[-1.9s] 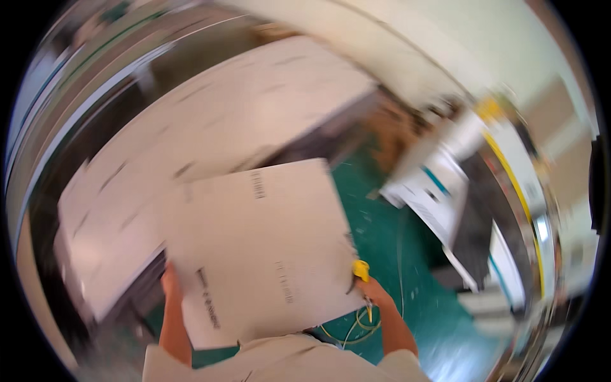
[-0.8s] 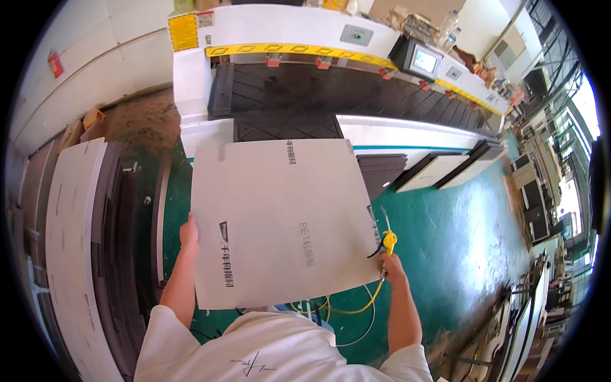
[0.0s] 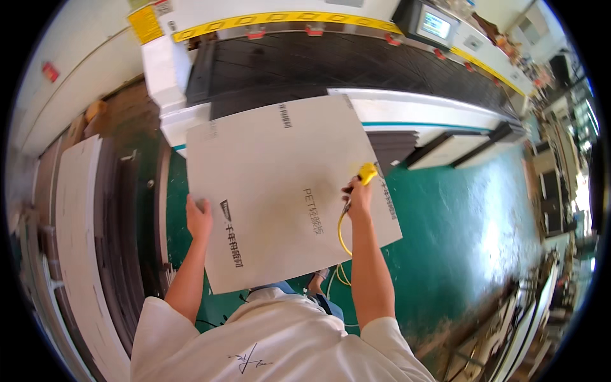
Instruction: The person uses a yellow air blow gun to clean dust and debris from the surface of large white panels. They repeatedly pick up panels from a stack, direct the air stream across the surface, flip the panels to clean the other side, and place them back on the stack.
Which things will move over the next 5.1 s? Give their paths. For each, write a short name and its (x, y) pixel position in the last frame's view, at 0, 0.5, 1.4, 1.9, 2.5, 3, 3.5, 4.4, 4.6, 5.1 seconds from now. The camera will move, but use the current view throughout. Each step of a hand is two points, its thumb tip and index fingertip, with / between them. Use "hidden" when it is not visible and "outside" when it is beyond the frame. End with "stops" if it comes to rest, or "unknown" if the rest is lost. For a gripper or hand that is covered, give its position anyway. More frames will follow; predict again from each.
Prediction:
large white printed panel: (286, 191) (282, 176) (283, 180) (282, 181) stops
yellow air blow gun with hose: (367, 174) (252, 161) (388, 271) (421, 261) (413, 267) (373, 299) (365, 291) (348, 274) (366, 208) (268, 189)
left hand: (206, 199)/(190, 194) (211, 270)/(201, 262) (295, 235)/(289, 217) (348, 246)/(347, 226) (267, 272)/(279, 246) (267, 276)/(279, 250) (269, 274)/(283, 245) (279, 277)/(285, 252) (281, 270)/(286, 250) (285, 280)/(273, 254)
right hand: (354, 179)/(353, 179) (251, 179)/(254, 177) (388, 287)/(389, 283) (411, 274)/(412, 271) (411, 277)/(406, 272) (378, 308)/(372, 306) (380, 195)/(375, 198) (356, 284)/(356, 283) (361, 223)/(358, 220) (264, 203)/(263, 202)

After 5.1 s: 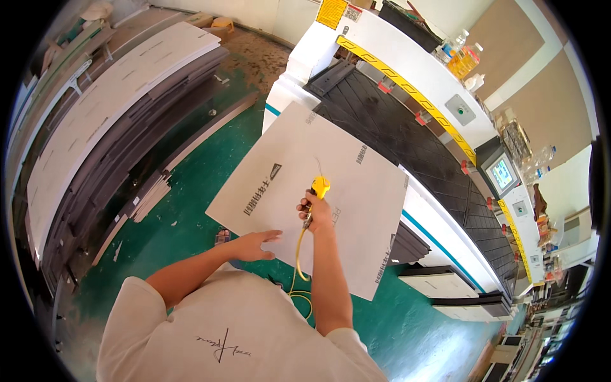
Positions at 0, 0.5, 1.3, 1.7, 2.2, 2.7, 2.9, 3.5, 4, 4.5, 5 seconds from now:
large white printed panel: (317, 196) (326, 203) (326, 203) (326, 203) (326, 203) (320, 203) (322, 197) (326, 193) (328, 186) (333, 185) (335, 180)
yellow air blow gun with hose: (320, 187) (204, 128) (240, 110) (280, 110) (282, 106) (287, 104) (285, 103) (280, 99) stops
small metal scraper blade: hidden hidden hidden hidden (489, 118) (412, 187) (402, 192) (412, 187) (404, 179) (394, 170) (413, 185)
left hand: (272, 257)/(280, 232) (211, 143)/(209, 148) (239, 121)/(244, 121) (280, 118)/(274, 115) (282, 116)/(280, 117) (286, 113)/(284, 116) (285, 112)/(283, 114) (281, 110)/(279, 112) stops
right hand: (308, 193)/(307, 192) (278, 168)/(281, 170) (356, 183)/(360, 185) (473, 136)/(477, 135) (489, 123)/(489, 121) (422, 191)/(421, 191) (411, 191)/(413, 194) (412, 187)/(413, 188) (388, 173)/(389, 171) (394, 172)/(396, 172) (411, 186)/(414, 188)

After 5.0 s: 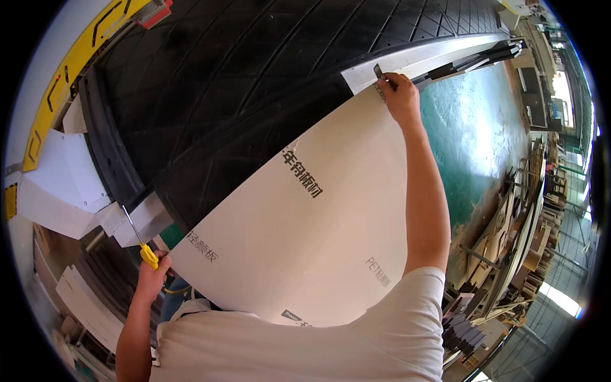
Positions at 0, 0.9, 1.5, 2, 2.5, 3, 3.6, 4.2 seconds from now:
large white printed panel: (310, 222) (306, 228) (304, 234) (302, 230) (290, 240) (293, 253) (287, 269) (287, 269)
yellow air blow gun with hose: (149, 256) (151, 256) (152, 254) (154, 253) (172, 269) (180, 263) (122, 311) (134, 313)
small metal scraper blade: (380, 74) (378, 72) (384, 78) (227, 189) (342, 94) (233, 181) (150, 266) hidden
left hand: (168, 258)/(170, 257) (171, 258)/(171, 256) (171, 256)/(171, 255) (173, 256)/(174, 255) (193, 276)/(192, 271) (197, 271)/(199, 271) (129, 301)/(131, 299) (143, 308)/(145, 304)
right hand: (382, 81)/(384, 77) (383, 78)/(383, 73) (387, 86)/(390, 83) (240, 192)/(239, 193) (344, 105)/(345, 101) (210, 207)/(209, 206) (161, 268)/(160, 268) (173, 261)/(173, 262)

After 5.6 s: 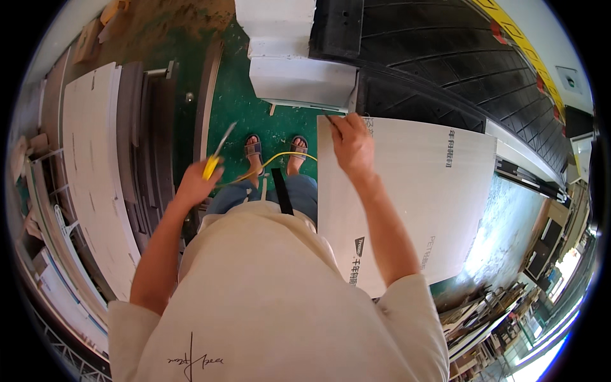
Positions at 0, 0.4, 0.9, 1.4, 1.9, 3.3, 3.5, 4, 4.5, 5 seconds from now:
large white printed panel: (406, 196) (396, 189) (386, 189) (389, 193) (387, 190) (382, 233) (379, 243) (376, 256) stops
yellow air blow gun with hose: (210, 168) (376, 86) (379, 102) (379, 102) (384, 102) (298, 167) hidden hidden hidden (320, 262)
small metal scraper blade: (330, 120) (322, 111) (317, 145) (311, 179) (307, 208) hidden (314, 246) (315, 268) (316, 287) (316, 302)
left hand: (220, 170)/(221, 164) (367, 106)/(346, 93) (354, 126)/(349, 119) (351, 129)/(344, 119) (359, 125)/(342, 112) (335, 174)/(322, 173) (335, 171)/(324, 173) (335, 211)/(322, 198) (338, 224)/(324, 211) (325, 276)/(316, 269)
right hand: (335, 126)/(334, 118) (329, 121)/(323, 117) (324, 138)/(318, 131) (329, 119)/(321, 113) (325, 214)/(322, 209) (327, 197)/(320, 196) (327, 249)/(323, 249) (330, 268)/(326, 265) (336, 300)/(331, 299) (327, 299)/(320, 299)

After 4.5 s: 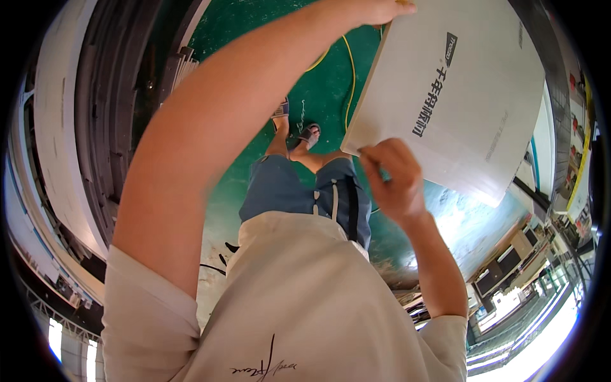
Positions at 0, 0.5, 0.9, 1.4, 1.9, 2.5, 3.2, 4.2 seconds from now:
large white printed panel: (458, 95) (458, 94) (461, 117) (473, 124) (484, 121) (489, 133) (472, 98) (479, 107)
yellow air blow gun with hose: hidden (365, 67) (342, 57) hidden hidden (448, 188) (463, 206) (463, 205)
small metal scraper blade: (346, 109) (330, 158) (398, 178) (447, 194) (474, 204) (507, 176) (536, 60) (525, 108)
left hand: (411, 13)/(385, 5) (362, 101)/(342, 93) (366, 99)/(352, 96) (352, 133)/(322, 138) (356, 125)/(349, 142) (465, 182)/(454, 186) (471, 195)/(465, 199) (472, 194)/(467, 198)
right hand: (371, 162)/(367, 153) (356, 153)/(342, 150) (441, 179)/(434, 181) (387, 148)/(382, 149) (489, 198)/(486, 199) (508, 181)/(508, 176) (540, 64)/(540, 61) (529, 112)/(529, 112)

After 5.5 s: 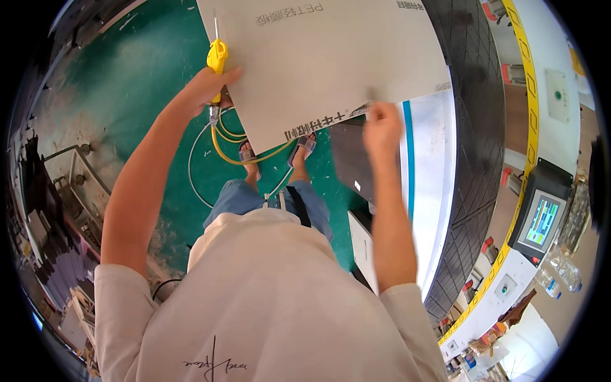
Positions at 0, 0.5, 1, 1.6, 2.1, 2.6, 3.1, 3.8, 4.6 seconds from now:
large white printed panel: (320, 43) (320, 46) (316, 44) (317, 40) (321, 37) (299, 23) (293, 5) outside (325, 9)
yellow air blow gun with hose: (217, 57) (223, 53) (226, 52) (218, 57) (216, 62) (225, 63) (154, 73) (182, 53) outside
small metal scraper blade: (371, 96) (390, 99) (274, 135) (267, 128) (424, 84) (363, 113) (277, 161) (311, 106) (290, 185)
left hand: (242, 71)/(235, 83) (248, 68)/(239, 81) (249, 68)/(240, 79) (244, 69)/(234, 84) (239, 71)/(227, 89) (234, 79)/(230, 88) (141, 83)/(145, 75) (167, 47)/(168, 44) outside
right hand: (372, 110)/(372, 109) (388, 112)/(390, 110) (282, 152)/(281, 150) (279, 141)/(280, 142) (428, 94)/(428, 92) (252, 168)/(251, 162) (263, 168)/(271, 167) (304, 104)/(307, 102) (292, 180)/(291, 181)

